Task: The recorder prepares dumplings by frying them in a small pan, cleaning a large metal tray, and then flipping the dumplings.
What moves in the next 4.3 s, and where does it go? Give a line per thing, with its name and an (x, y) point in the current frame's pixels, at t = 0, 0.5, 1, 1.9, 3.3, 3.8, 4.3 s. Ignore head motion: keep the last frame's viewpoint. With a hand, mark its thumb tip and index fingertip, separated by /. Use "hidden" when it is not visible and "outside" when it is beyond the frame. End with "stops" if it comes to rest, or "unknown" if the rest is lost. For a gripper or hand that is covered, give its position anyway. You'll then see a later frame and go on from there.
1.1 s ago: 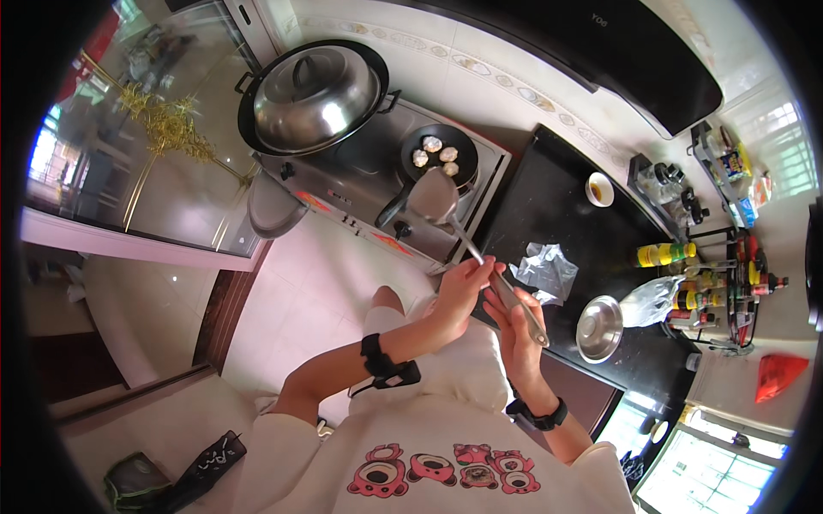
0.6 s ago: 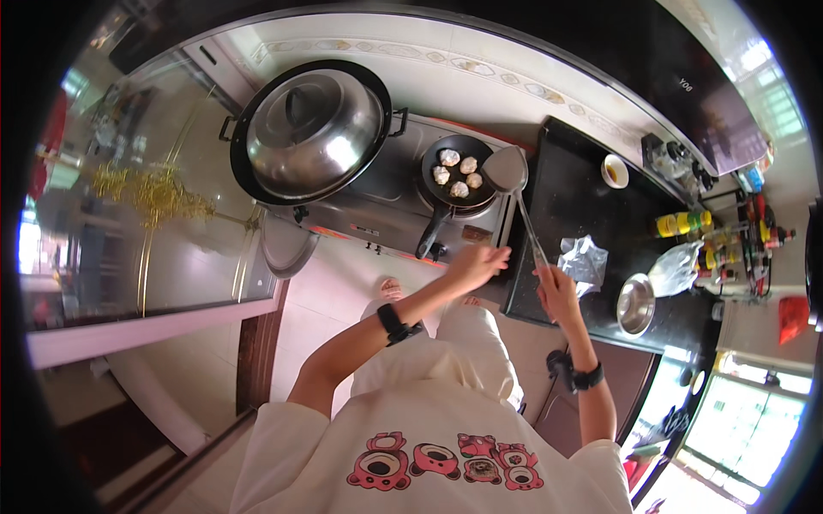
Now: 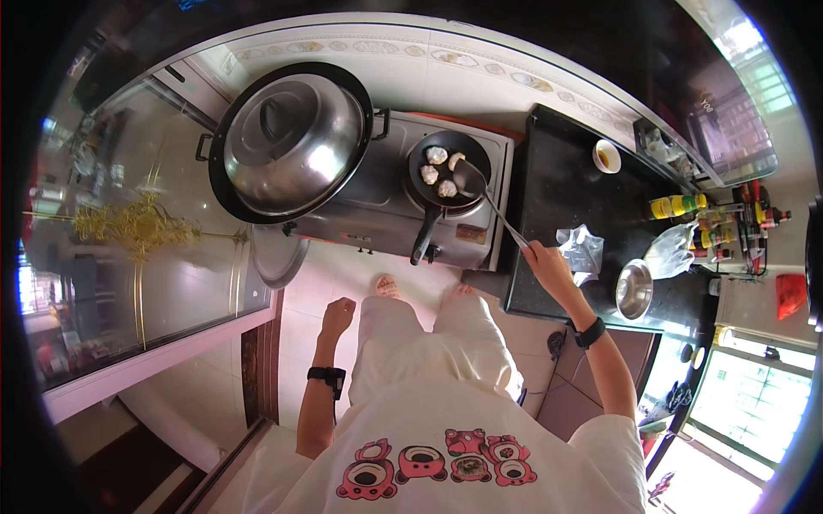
metal spatula: (494, 207) (487, 212) (475, 210) (516, 196) (471, 203) (503, 203) (487, 208)
small dumpling: (446, 188) (433, 189) (427, 182) (459, 189) stops
left hand: (353, 303)/(352, 304) (354, 313)/(354, 314) (354, 315)/(355, 315) (355, 323)/(356, 325) (354, 340)/(358, 342) stops
right hand: (527, 248)/(535, 252) (518, 244)/(520, 253) (506, 244)/(512, 252) (542, 232)/(549, 237) (499, 236)/(510, 240) (522, 240)/(535, 246) (521, 245)/(534, 248)

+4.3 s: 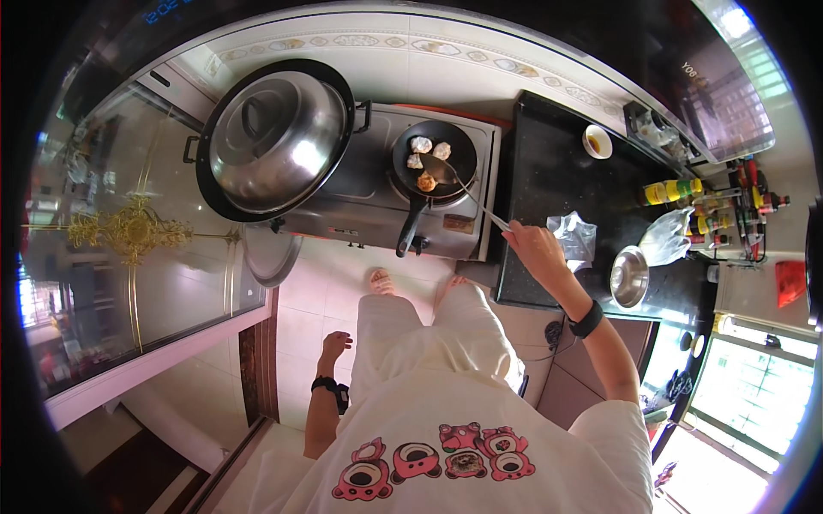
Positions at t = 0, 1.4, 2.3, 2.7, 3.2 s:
metal spatula: (471, 197) (470, 178) (462, 181) (458, 183) (469, 176)
small dumpling: (441, 150) (425, 166) hidden hidden (435, 159)
right hand: (507, 233)/(521, 236) (502, 209)/(511, 217) (494, 208)/(501, 213) (492, 213)/(499, 224) (493, 206)/(503, 212)

